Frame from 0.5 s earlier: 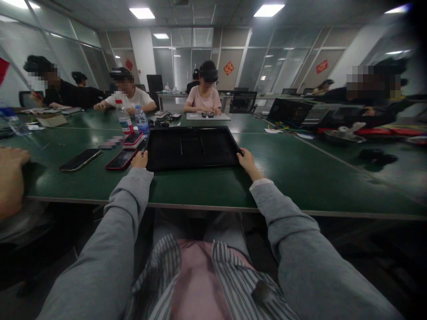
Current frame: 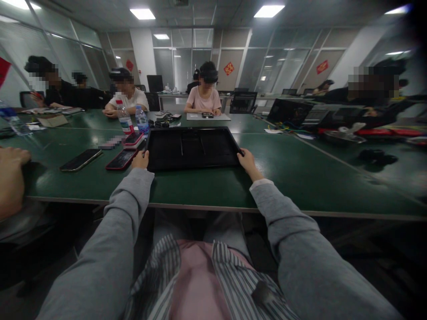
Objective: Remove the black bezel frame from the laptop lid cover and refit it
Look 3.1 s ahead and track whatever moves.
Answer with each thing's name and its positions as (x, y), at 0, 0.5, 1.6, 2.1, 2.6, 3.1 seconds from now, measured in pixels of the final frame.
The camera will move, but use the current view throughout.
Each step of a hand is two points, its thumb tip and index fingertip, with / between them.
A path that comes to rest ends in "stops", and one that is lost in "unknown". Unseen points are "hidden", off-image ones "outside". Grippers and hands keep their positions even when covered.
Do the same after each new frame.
right hand: (238, 154)/(238, 149) (237, 152)/(239, 148) (237, 152)/(238, 149) (238, 153)/(239, 148) (228, 150)/(232, 143) (208, 154)/(209, 148)

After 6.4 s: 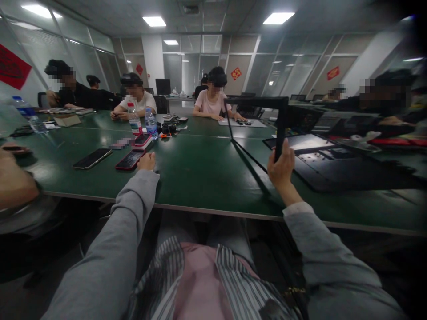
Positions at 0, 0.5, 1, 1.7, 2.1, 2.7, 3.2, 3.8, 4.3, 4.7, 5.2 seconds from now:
black rectangular bezel frame: (257, 133) (204, 131) (202, 132) (198, 153) (197, 155) stops
left hand: (153, 154)/(152, 155) (154, 150)/(147, 146) (150, 151)/(148, 147) (154, 157)/(152, 157) stops
right hand: (273, 152)/(285, 138) (257, 144)/(266, 134) unknown

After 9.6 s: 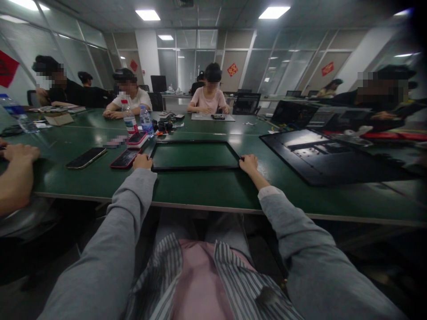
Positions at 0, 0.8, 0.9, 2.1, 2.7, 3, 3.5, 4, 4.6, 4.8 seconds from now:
black rectangular bezel frame: (194, 155) (194, 155) (194, 155) (196, 137) (196, 138) (196, 138) (196, 143) (195, 151) (194, 154) (194, 154)
right hand: (241, 160)/(242, 158) (241, 160)/(242, 158) (241, 160)/(242, 158) (248, 151)/(247, 145) (249, 150)/(247, 144) (249, 150)/(247, 145) (246, 153)/(245, 148) (243, 157)/(242, 154) (242, 160)/(241, 158) (242, 161)/(241, 158)

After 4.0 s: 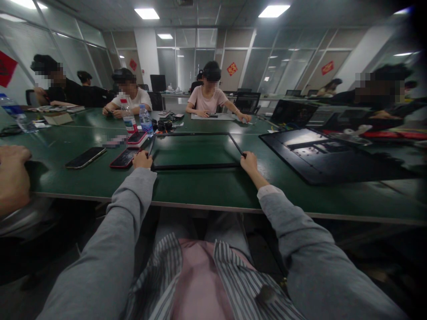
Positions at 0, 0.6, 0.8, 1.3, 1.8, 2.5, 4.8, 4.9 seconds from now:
black rectangular bezel frame: (195, 150) (194, 154) (194, 154) (195, 154) (194, 154) (194, 154) (197, 115) (197, 118)
black laptop lid cover: (322, 155) (322, 155) (322, 155) (322, 155) (322, 155) (322, 155) (211, 149) (198, 148)
left hand: (151, 156)/(149, 153) (151, 159)/(150, 155) (151, 159)/(150, 155) (151, 158)/(150, 155) (153, 157)/(153, 154) (161, 158)/(159, 156) (164, 151)/(157, 154) (164, 152)/(158, 154)

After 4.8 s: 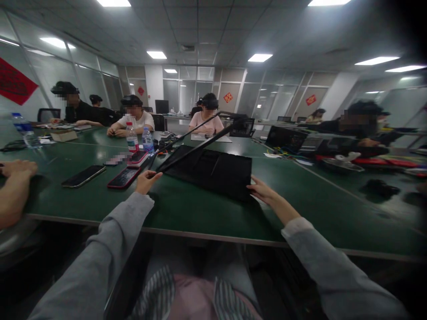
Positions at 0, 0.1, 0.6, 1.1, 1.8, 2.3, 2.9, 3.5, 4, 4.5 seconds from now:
black rectangular bezel frame: (197, 140) (197, 143) (191, 165) (189, 168) stops
black laptop lid cover: (210, 172) (197, 170) (191, 168) stops
left hand: (163, 173)/(156, 175) (163, 174)/(157, 175) (165, 182)/(158, 179) (163, 185)/(157, 186) (146, 176)/(142, 173) (146, 177)/(143, 174) (146, 175)/(143, 173) stops
right hand: (245, 184)/(244, 175) (238, 180)/(237, 175) (239, 171)/(240, 171) (235, 176)/(234, 172) stops

